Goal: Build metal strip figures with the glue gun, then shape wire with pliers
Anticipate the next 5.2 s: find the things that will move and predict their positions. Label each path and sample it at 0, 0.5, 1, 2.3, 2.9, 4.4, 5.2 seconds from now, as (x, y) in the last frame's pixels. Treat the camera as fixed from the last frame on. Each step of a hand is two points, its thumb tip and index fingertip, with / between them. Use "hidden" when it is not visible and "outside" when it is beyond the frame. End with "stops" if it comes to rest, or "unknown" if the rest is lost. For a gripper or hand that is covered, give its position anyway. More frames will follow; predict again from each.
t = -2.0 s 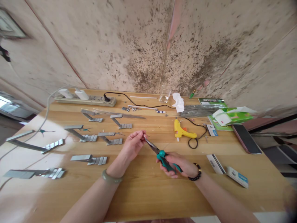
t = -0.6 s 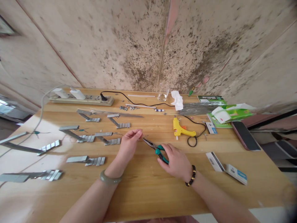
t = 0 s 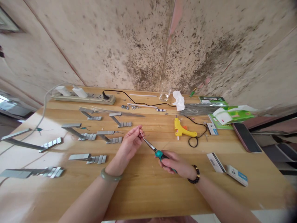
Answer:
left hand: (140, 130)/(141, 126) (141, 130)/(142, 126) (141, 131)/(142, 127) (146, 132)/(143, 132) (144, 132)/(144, 132) (142, 132)/(141, 131) (143, 132)/(142, 131)
right hand: (161, 161)/(157, 160) (164, 158)/(157, 160) (164, 157)/(157, 161) (162, 158)/(163, 148) (162, 157)/(163, 147) (168, 153)/(159, 164) (160, 160)/(158, 158)

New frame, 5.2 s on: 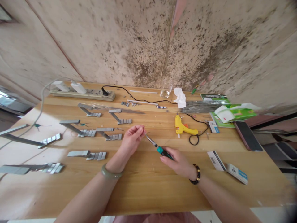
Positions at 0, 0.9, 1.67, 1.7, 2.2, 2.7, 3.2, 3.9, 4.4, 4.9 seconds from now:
thin metal wire: (141, 131) (141, 130) (140, 128) (140, 128) (141, 129) (141, 129) (140, 130) (138, 131) (134, 132) (133, 132)
right hand: (160, 158)/(159, 156) (162, 154)/(163, 142) (162, 155)/(159, 153) (162, 155)/(159, 154) (166, 152)/(159, 156) (161, 155)/(159, 154) (162, 155)/(161, 147) (162, 154)/(160, 146) (162, 154)/(161, 146) (162, 154)/(161, 144)

